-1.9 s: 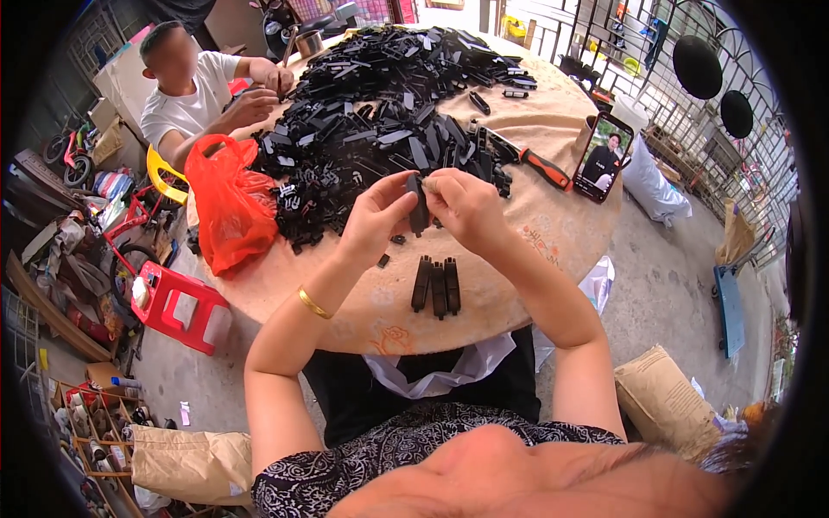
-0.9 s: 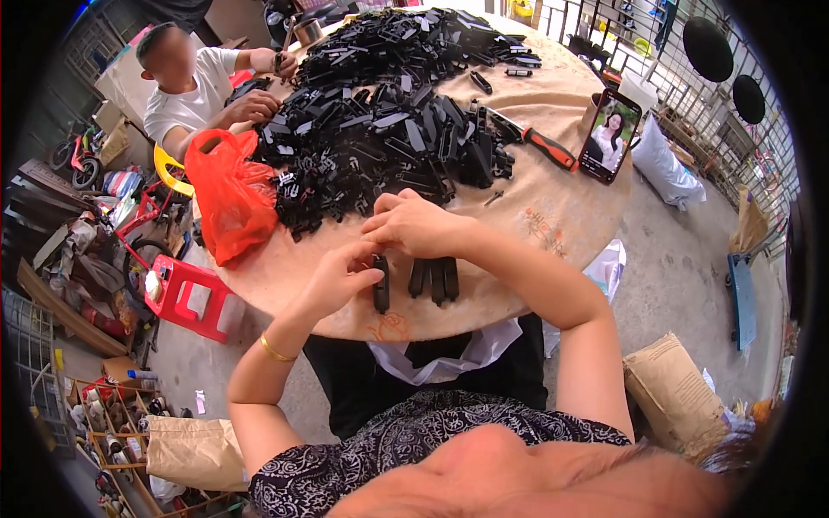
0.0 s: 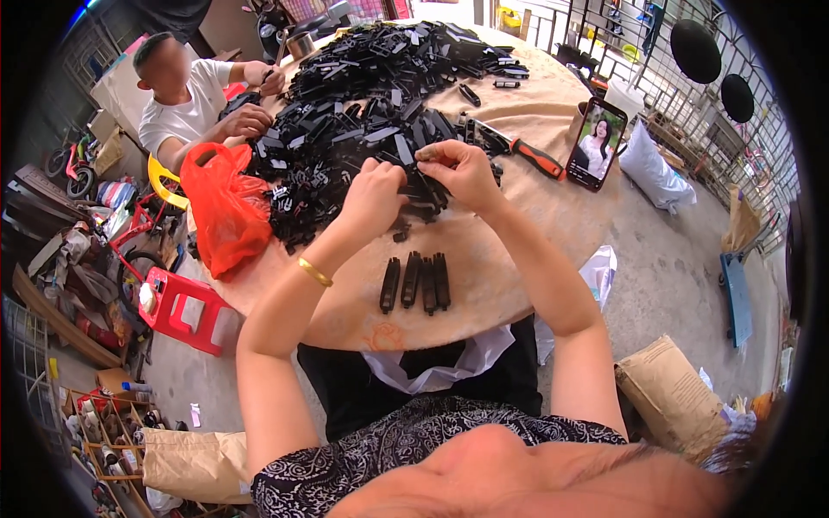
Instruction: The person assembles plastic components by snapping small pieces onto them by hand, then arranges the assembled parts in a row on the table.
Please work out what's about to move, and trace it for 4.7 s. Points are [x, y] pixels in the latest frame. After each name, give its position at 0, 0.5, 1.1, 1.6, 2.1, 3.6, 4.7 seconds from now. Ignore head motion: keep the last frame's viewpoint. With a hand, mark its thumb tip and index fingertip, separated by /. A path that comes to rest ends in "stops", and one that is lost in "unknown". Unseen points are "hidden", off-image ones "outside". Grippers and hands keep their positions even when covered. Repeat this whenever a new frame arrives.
black plastic component: hidden [397, 188] [405, 188] [392, 185] [363, 266] [382, 289] [382, 289]
left hand: [403, 198]/[400, 184] [386, 181]/[402, 171] [395, 191]/[401, 163] [384, 187]/[394, 160] [361, 261]/[363, 245] [367, 200]/[373, 193] [370, 206]/[383, 193]
right hand: [423, 165]/[420, 156] [418, 166]/[419, 158] [419, 174]/[420, 165] [409, 185]/[402, 167] [434, 201]/[445, 191] [404, 197]/[398, 184] [386, 219]/[379, 198]

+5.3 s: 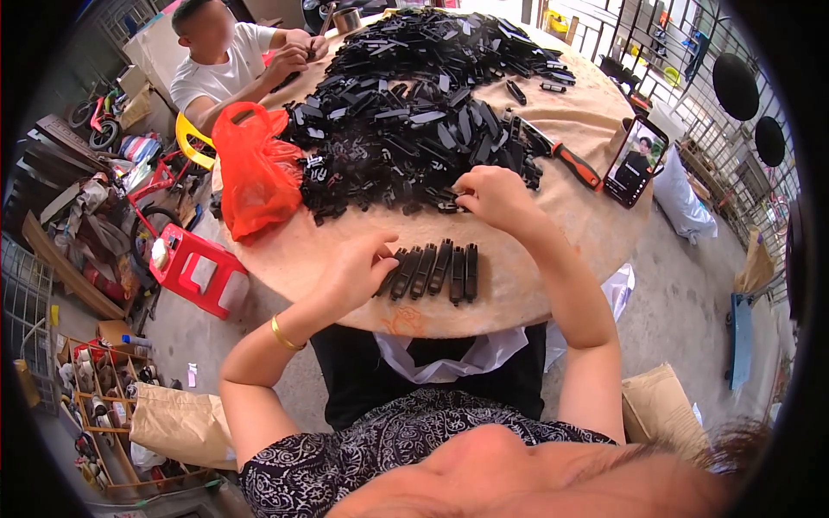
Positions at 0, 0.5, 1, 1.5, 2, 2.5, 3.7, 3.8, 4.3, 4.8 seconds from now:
black plastic component: hidden hidden hidden hidden hidden [435, 174] [449, 170] [448, 167] [483, 265] [480, 280]
left hand: [392, 263]/[393, 240] [317, 220]/[307, 216] [412, 170]/[410, 167] [441, 132]/[439, 133] [441, 156]/[451, 135] [435, 150]/[449, 160] [434, 164]/[446, 151] [432, 157]/[447, 148] [437, 240]/[447, 230] [411, 325]/[430, 236]
right hand: [460, 201]/[462, 191] [462, 192]/[464, 183] [430, 192]/[429, 173] [489, 137]/[486, 131] [488, 139]/[485, 124] [470, 156]/[467, 143] [451, 184]/[447, 161] [451, 183]/[450, 157] [482, 264]/[487, 245] [464, 312]/[459, 241]

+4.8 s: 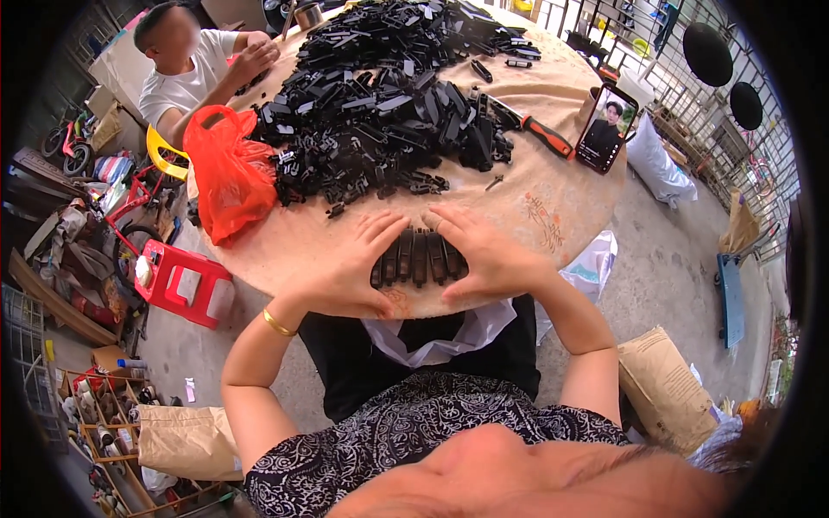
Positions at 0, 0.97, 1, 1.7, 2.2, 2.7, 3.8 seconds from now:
black plastic component: hidden hidden hidden [413, 147] [427, 164] [418, 158] [476, 239]
left hand: [398, 309]/[407, 218] [408, 142]/[412, 124] [410, 144]/[415, 124] [402, 134]/[420, 141] [416, 155]/[431, 142] [406, 150]/[422, 138] [438, 127]/[435, 118]
right hand: [448, 290]/[436, 220] [440, 165]/[442, 168] [440, 166]/[442, 170] [438, 136]/[439, 124] [438, 148]/[442, 138] [418, 163]/[416, 135] [507, 152]/[513, 149]

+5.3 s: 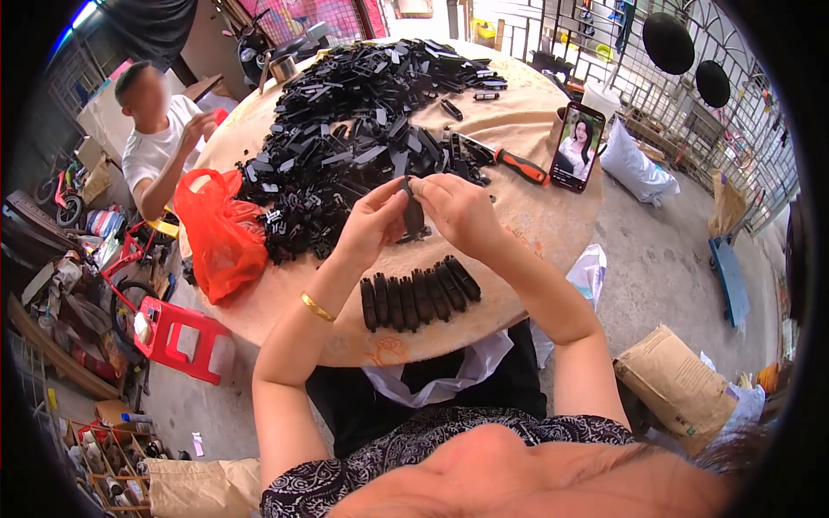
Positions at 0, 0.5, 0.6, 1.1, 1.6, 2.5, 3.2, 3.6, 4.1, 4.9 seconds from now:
black plastic component: [412, 210] [465, 214] [479, 244] [474, 275] stops
black plastic component: hidden hidden hidden [355, 170] [378, 187] [408, 210] [476, 213] [483, 264] stops
black plastic component: hidden hidden hidden hidden hidden hidden hidden hidden [388, 186] [419, 187]
left hand: [400, 194]/[411, 180] [369, 186]/[382, 164] [350, 192]/[362, 171] [358, 176]/[357, 159] [391, 190]/[386, 163] [398, 193]/[404, 181] [417, 195]/[420, 182] [412, 166]/[396, 154] [371, 166]/[389, 173] [401, 177]/[419, 176]
right hand: [423, 200]/[419, 186] [472, 215]/[466, 187] [484, 242]/[475, 219] [488, 216]/[485, 205] [464, 183]/[465, 172] [415, 192]/[412, 181] [466, 219]/[464, 182] [482, 262]/[480, 244] [485, 177]/[485, 177] [433, 179]/[429, 169]

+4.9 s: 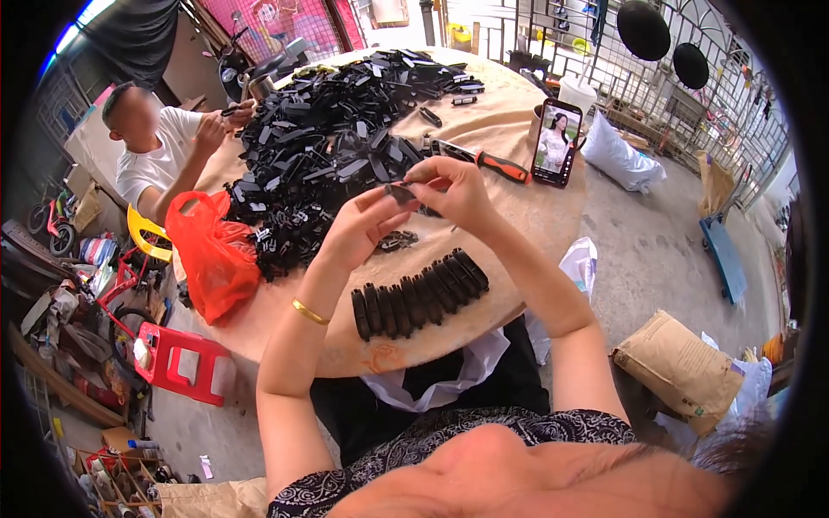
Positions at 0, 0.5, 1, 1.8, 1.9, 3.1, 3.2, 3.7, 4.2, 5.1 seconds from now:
black plastic component: [400, 196] [407, 215] [402, 211] [481, 262] stops
black plastic component: hidden hidden hidden hidden hidden [401, 213] [404, 216] [398, 219] [492, 224] [492, 261]
left hand: [383, 187]/[401, 185] [401, 202]/[413, 191] [401, 204]/[412, 200] [362, 167]/[354, 162] [357, 172]/[351, 166] [390, 201]/[396, 188] [393, 204]/[399, 189] [387, 204]/[394, 186] [396, 180]/[385, 169] [362, 170]/[366, 164]
right hand: [414, 187]/[410, 177] [419, 194]/[418, 187] [411, 219]/[402, 196] [479, 262]/[478, 249] [480, 250]/[481, 242] [411, 192]/[409, 183] [413, 195]/[412, 187] [406, 212]/[399, 194] [493, 227]/[490, 207] [466, 180]/[470, 175]

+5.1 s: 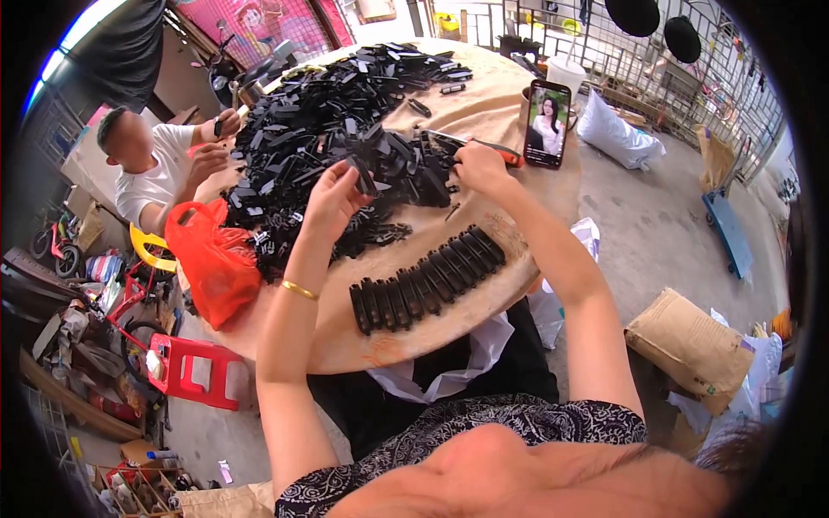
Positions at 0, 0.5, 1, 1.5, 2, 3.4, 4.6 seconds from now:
black plastic component: [361, 176] [371, 207] [375, 211] [383, 212] [383, 214] [492, 236] hidden
left hand: [351, 167]/[354, 161] [372, 193]/[370, 179] [362, 197]/[378, 187] [373, 194]/[382, 182] [375, 198]/[382, 183] [588, 396]/[605, 369] [494, 233]/[495, 212]
right hand: [458, 168]/[461, 163] [399, 165]/[393, 154] [386, 188]/[386, 178] [391, 196]/[387, 188] [391, 204]/[382, 191] [486, 216]/[486, 213] [456, 197]/[461, 194]

